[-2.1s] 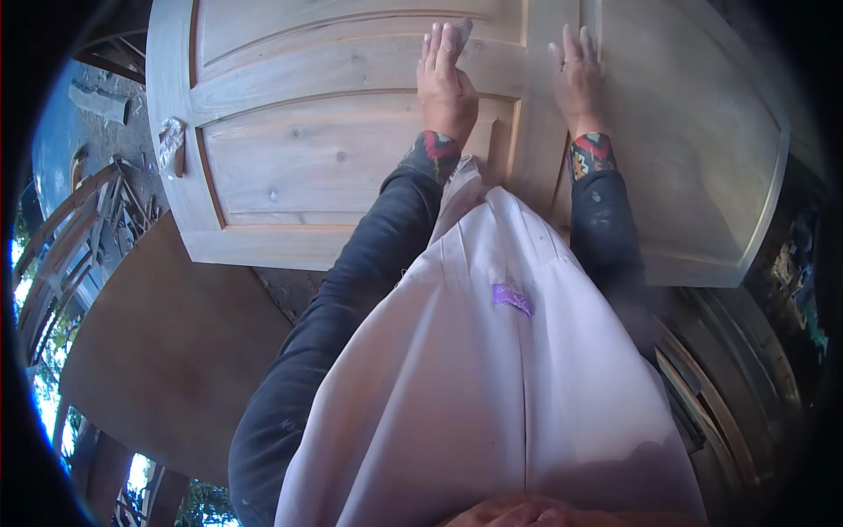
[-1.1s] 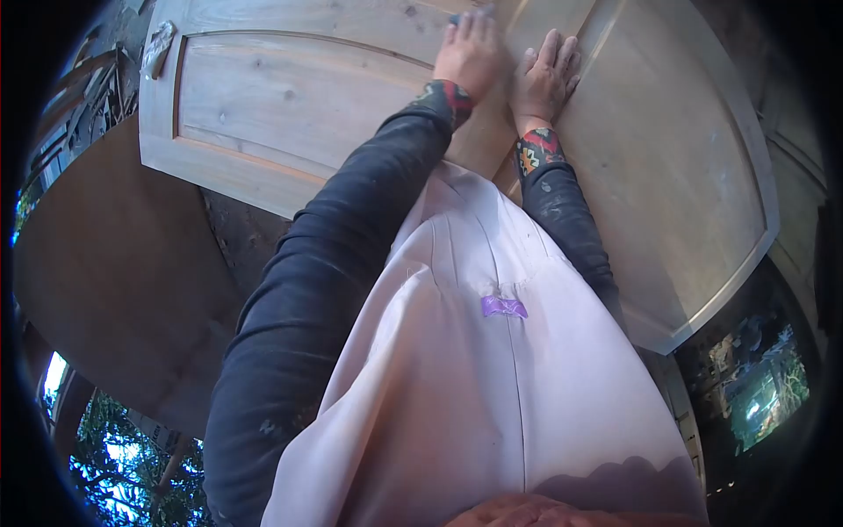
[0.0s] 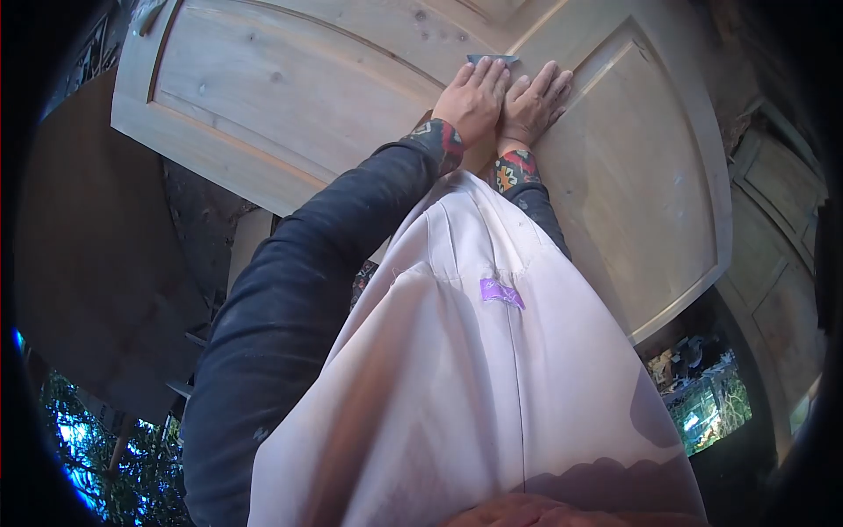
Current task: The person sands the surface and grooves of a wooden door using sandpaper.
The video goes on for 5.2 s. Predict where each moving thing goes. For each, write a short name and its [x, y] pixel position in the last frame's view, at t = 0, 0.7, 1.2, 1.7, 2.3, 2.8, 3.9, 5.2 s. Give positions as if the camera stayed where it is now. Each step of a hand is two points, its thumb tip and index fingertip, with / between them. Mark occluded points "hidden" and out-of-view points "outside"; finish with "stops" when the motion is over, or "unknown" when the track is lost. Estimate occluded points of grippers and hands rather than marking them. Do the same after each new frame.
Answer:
dark folded sandpaper: [493, 62] [350, 2] [402, 23] [366, 1] hidden hidden outside outside
left hand: [474, 85]/[495, 59] [388, 26]/outside [398, 58]/[417, 29] [355, 34]/[376, 8] outside outside outside outside

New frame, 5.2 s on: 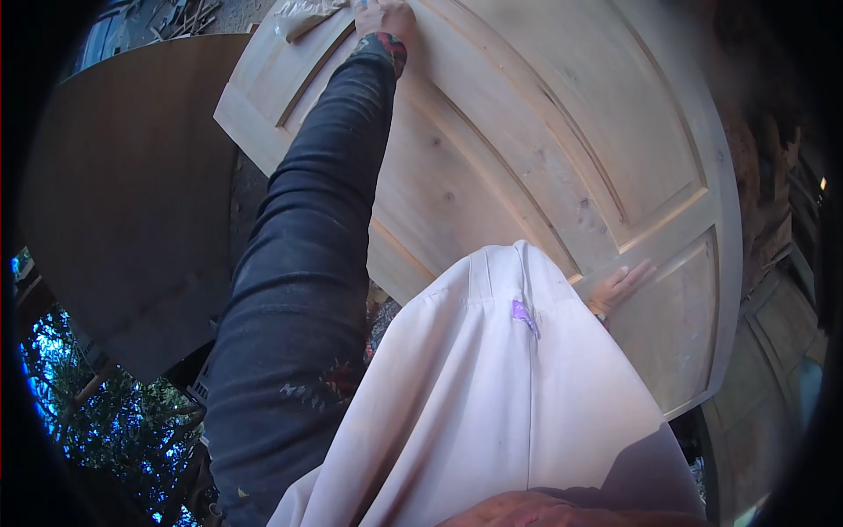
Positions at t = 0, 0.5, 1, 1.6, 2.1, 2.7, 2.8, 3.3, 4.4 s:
dark folded sandpaper: [367, 4] hidden hidden [443, 35] [408, 27] [371, 21] [363, 21] [380, 32] [566, 228]
left hand: [393, 4]/outside [401, 16]/outside [425, 28]/[416, 8] [447, 62]/[451, 34] [412, 26]/outside [385, 25]/outside [398, 37]/[392, 19] [395, 64]/[386, 39] [564, 254]/[575, 232]

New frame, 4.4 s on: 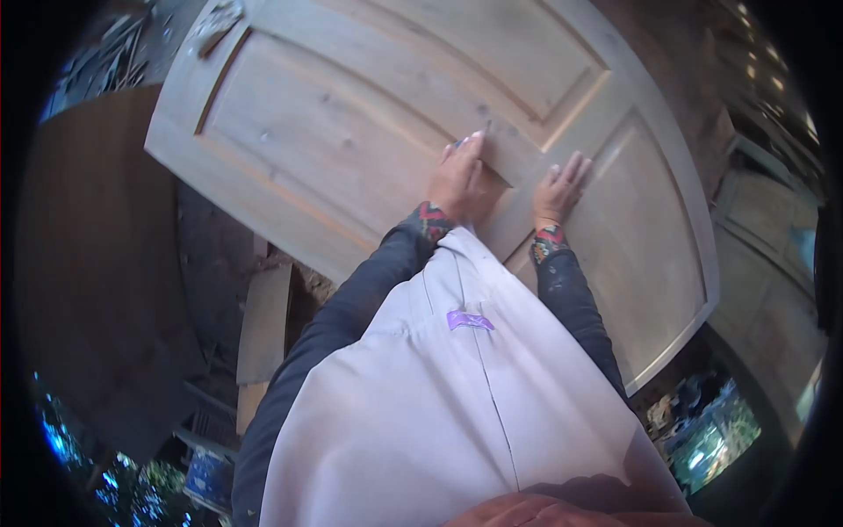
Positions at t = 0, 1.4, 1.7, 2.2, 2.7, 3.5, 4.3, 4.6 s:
dark folded sandpaper: [472, 136] [646, 218] [649, 217] [669, 175] [627, 105] [668, 191] [656, 164] [661, 165]
right hand: [556, 166]/[580, 153] [647, 220]/[653, 214] [641, 217]/[652, 213] [671, 181]/[673, 178] [631, 118]/[632, 111] [666, 196]/[665, 189] [657, 178]/[657, 169] [658, 174]/[659, 165]

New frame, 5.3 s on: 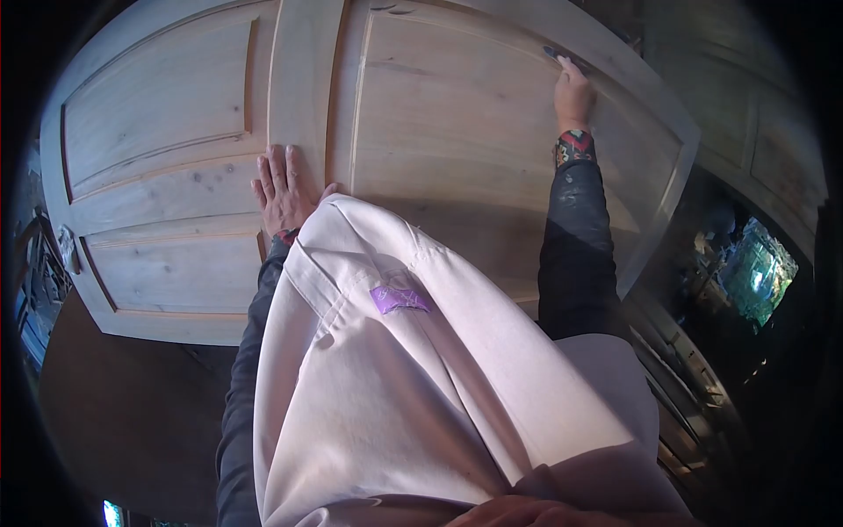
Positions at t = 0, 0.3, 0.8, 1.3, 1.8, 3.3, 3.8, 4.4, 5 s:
dark folded sandpaper: [557, 57] [487, 33] [543, 48] [547, 45] [474, 23] [541, 89] [508, 103] [517, 164] [656, 151]
right hand: [563, 62]/[556, 53] [504, 39]/[495, 31] [546, 53]/[539, 46] [538, 46]/[533, 42] [480, 31]/[476, 25] [539, 110]/[540, 93] [508, 125]/[507, 106] [510, 187]/[507, 169] [645, 155]/[650, 145]

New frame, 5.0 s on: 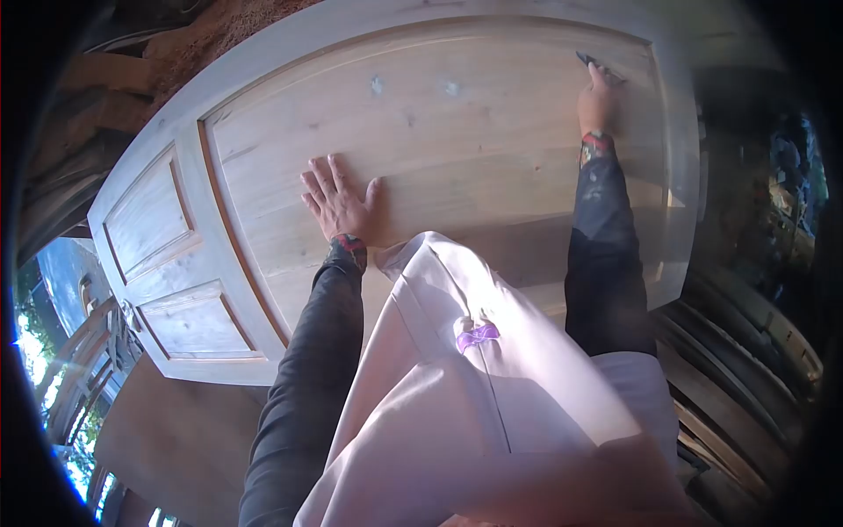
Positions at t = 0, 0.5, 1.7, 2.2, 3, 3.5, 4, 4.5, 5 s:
dark folded sandpaper: [594, 65] [564, 30] [501, 23] [430, 29] [238, 99] [395, 40] [288, 78] [461, 19] [377, 41]
right hand: [583, 77]/[583, 62] [558, 40]/[556, 31] [486, 35]/[488, 32] [417, 43]/[423, 40] [231, 121]/[233, 111] [375, 54]/[380, 55] [293, 88]/[290, 83] [469, 14]/[459, 8] [381, 46]/[376, 37]

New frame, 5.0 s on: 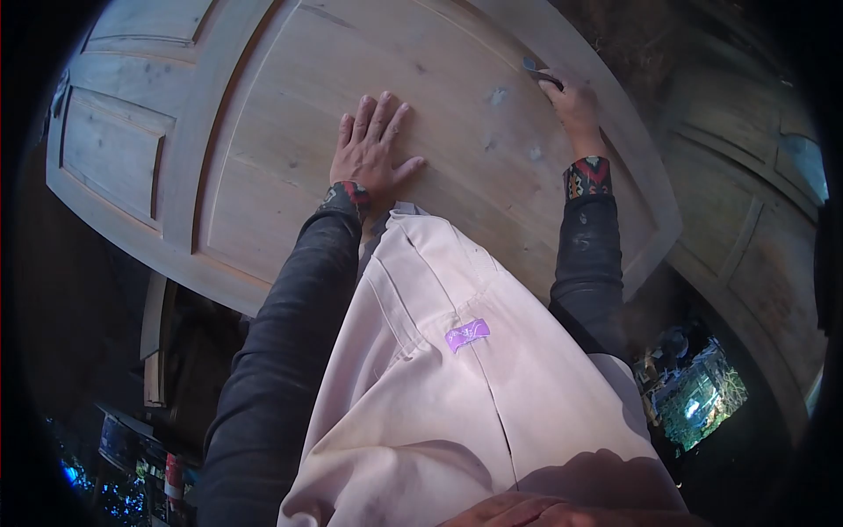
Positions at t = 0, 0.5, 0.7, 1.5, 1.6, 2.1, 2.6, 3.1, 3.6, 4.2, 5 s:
dark folded sandpaper: [540, 72] [509, 39] [484, 28] [503, 33] [506, 34] [587, 118] [631, 183] [613, 154] [658, 233] [654, 247] [650, 236]
right hand: [539, 79]/[542, 68] [505, 48]/[507, 32] [481, 32]/[480, 23] outside [500, 39]/[506, 34] outside [632, 174]/[637, 178] [601, 161]/[597, 154] [655, 239]/[658, 236] [653, 249]/[652, 250] [658, 233]/[653, 239]

